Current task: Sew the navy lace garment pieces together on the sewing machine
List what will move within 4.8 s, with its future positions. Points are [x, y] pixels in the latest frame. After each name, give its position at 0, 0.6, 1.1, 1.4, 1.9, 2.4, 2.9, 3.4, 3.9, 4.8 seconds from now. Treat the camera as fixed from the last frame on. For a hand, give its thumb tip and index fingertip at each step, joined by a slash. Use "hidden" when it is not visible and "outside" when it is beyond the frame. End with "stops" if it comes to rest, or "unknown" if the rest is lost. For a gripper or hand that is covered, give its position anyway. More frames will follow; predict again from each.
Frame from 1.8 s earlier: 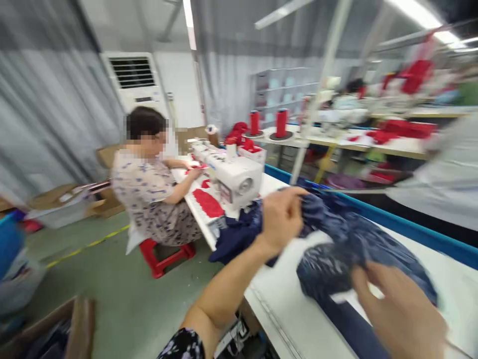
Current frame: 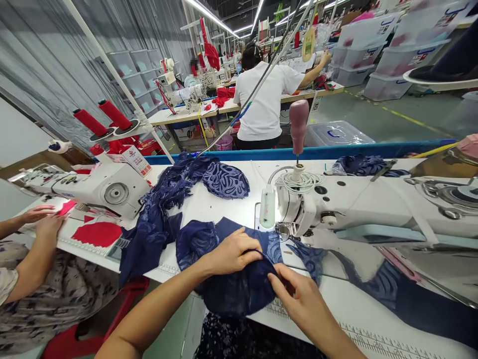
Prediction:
navy lace bra cup: [238, 286] [244, 284] [247, 279] [247, 278] [247, 265] [251, 255] [253, 250] [254, 247] [253, 248] [250, 242]
navy lace bra band with wings: [314, 259] [329, 263] [329, 262] [328, 260] [323, 266] [307, 291] [306, 290] [308, 287] [313, 282] [314, 262]
left hand: [264, 255]/[266, 259] [268, 245]/[266, 245] [270, 244]/[266, 241] [269, 244]/[264, 240] [276, 259]/[275, 244] [272, 256]/[278, 244] [274, 252]/[279, 241] [274, 250]/[279, 239] [275, 251]/[278, 240] [254, 252]/[268, 254]
right hand: [268, 272]/[276, 291] [285, 273]/[273, 261] [287, 273]/[273, 262] [293, 270]/[277, 261] [297, 259]/[276, 244] [296, 248]/[283, 241] [298, 249]/[289, 246] [300, 245]/[297, 242] [308, 243]/[299, 240] [291, 285]/[281, 270]

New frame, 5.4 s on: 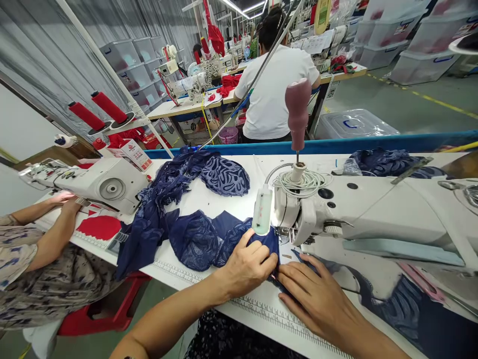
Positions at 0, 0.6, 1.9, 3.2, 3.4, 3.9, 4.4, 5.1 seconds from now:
navy lace bra cup: [245, 244] [243, 235] [246, 226] [249, 217] stops
navy lace bra band with wings: [315, 267] [314, 272] [316, 272] [291, 290] [290, 301] [283, 292] stops
left hand: [271, 259]/[272, 259] [271, 252]/[277, 247] [265, 247]/[271, 251] [256, 242]/[269, 238] [264, 242]/[271, 245] [264, 249]/[275, 249] [262, 246]/[270, 244] [272, 258]/[278, 254]
right hand: [284, 288]/[275, 278] [284, 280]/[276, 261] [284, 276]/[278, 259] unknown

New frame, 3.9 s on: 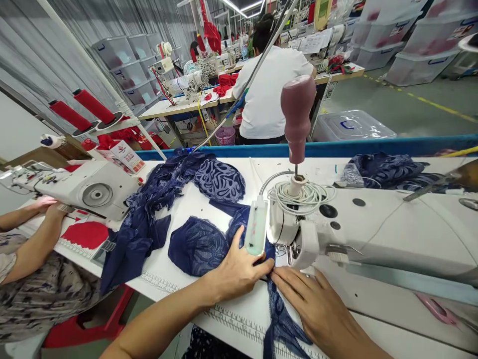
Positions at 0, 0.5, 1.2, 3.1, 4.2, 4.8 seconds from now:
navy lace bra cup: [242, 227] [241, 224] [244, 226] [245, 209] stops
navy mesh-lined bra cup: [197, 246] [197, 246] [197, 246] [197, 246] [210, 250] [217, 248]
navy lace bra band with wings: [279, 314] [278, 311] [278, 312] [269, 281] [261, 293] [250, 302]
left hand: [258, 263]/[271, 263] [257, 261]/[266, 258] [267, 274]/[274, 270] [257, 259]/[267, 251] [267, 264]/[270, 263] [269, 257]/[275, 257]
right hand: [305, 295]/[273, 277] [304, 297]/[272, 277] [301, 300]/[271, 291] [305, 291]/[271, 268] [295, 293]/[268, 275] [288, 293]/[267, 276]

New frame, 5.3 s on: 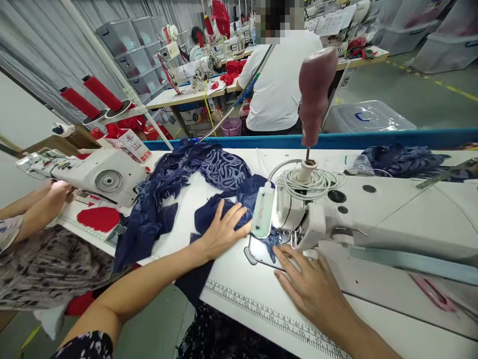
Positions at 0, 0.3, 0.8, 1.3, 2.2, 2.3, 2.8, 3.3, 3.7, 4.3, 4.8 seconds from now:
navy mesh-lined bra cup: [217, 215] [216, 218] [224, 230] [224, 230] [224, 230] [224, 230] [225, 243] [222, 233] [222, 227] stops
navy lace bra band with wings: [261, 244] [263, 244] [209, 248] [208, 252] [206, 248] [206, 249] [206, 250] [204, 244] stops
left hand: [247, 239]/[256, 226] [274, 245]/[272, 225] [263, 251]/[272, 246] [267, 252]/[272, 253] [264, 255]/[267, 251] [264, 252]/[270, 251] [273, 247]/[263, 236] [268, 246]/[273, 243] [262, 248]/[273, 248] [261, 247]/[274, 246] [265, 244]/[274, 243]
right hand: [283, 269]/[276, 249] [281, 270]/[273, 249] [283, 273]/[274, 260] [284, 277]/[272, 265] [305, 256]/[282, 247] [297, 251]/[278, 244] [290, 249]/[282, 245] [295, 259]/[284, 250] [292, 263]/[279, 257] [293, 264]/[279, 260] [292, 262]/[282, 263]

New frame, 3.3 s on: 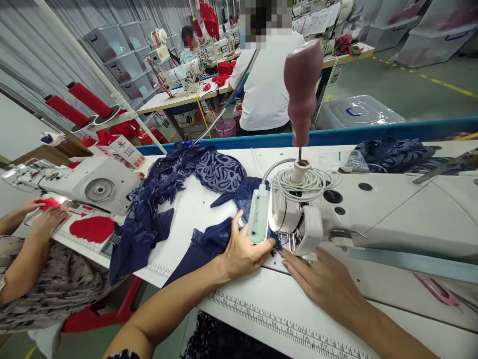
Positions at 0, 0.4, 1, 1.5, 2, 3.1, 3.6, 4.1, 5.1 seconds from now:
navy mesh-lined bra cup: [219, 237] [218, 231] stops
left hand: [267, 247]/[272, 244] [261, 249]/[272, 248] [260, 248]/[273, 247] [264, 246]/[273, 244] [269, 244]/[273, 242] [269, 238]/[272, 236] [269, 242]/[276, 242] [263, 246]/[270, 245] [262, 239]/[269, 237]
right hand: [295, 260]/[283, 251] [292, 264]/[279, 258] [293, 265]/[279, 261] [292, 263]/[282, 264] [289, 260]/[273, 250] [293, 258]/[277, 251] [292, 256]/[281, 251] [294, 255]/[278, 252] [308, 251]/[299, 253]

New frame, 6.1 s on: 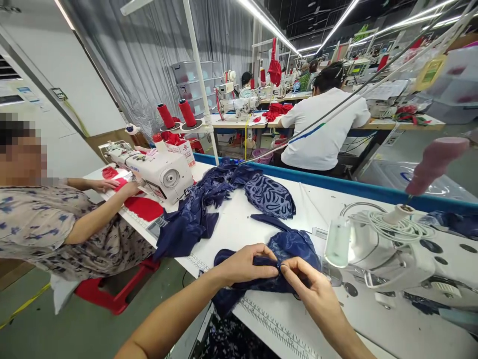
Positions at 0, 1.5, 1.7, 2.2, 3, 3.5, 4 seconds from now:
navy lace bra cup: [294, 249] [269, 251] [268, 248] [265, 247] [265, 246] [265, 249] [268, 249]
navy mesh-lined bra cup: [243, 273] [253, 316] [252, 315] [247, 312] [249, 314] [249, 317] [253, 319]
navy lace bra band with wings: [250, 285] [298, 286] [297, 284] [291, 274] [290, 276] [289, 279] [295, 285]
left hand: [279, 271]/[278, 264] [275, 265]/[271, 267] [276, 268]/[271, 271] [270, 271]/[275, 258] [274, 267]/[270, 270] [269, 264]/[271, 267] [279, 269]/[280, 271]
right hand: [284, 262]/[285, 273] [297, 288]/[296, 266] [291, 278]/[286, 262] [282, 271]/[281, 275] [280, 283]/[282, 285] [287, 277]/[286, 271] [291, 276]/[287, 277]

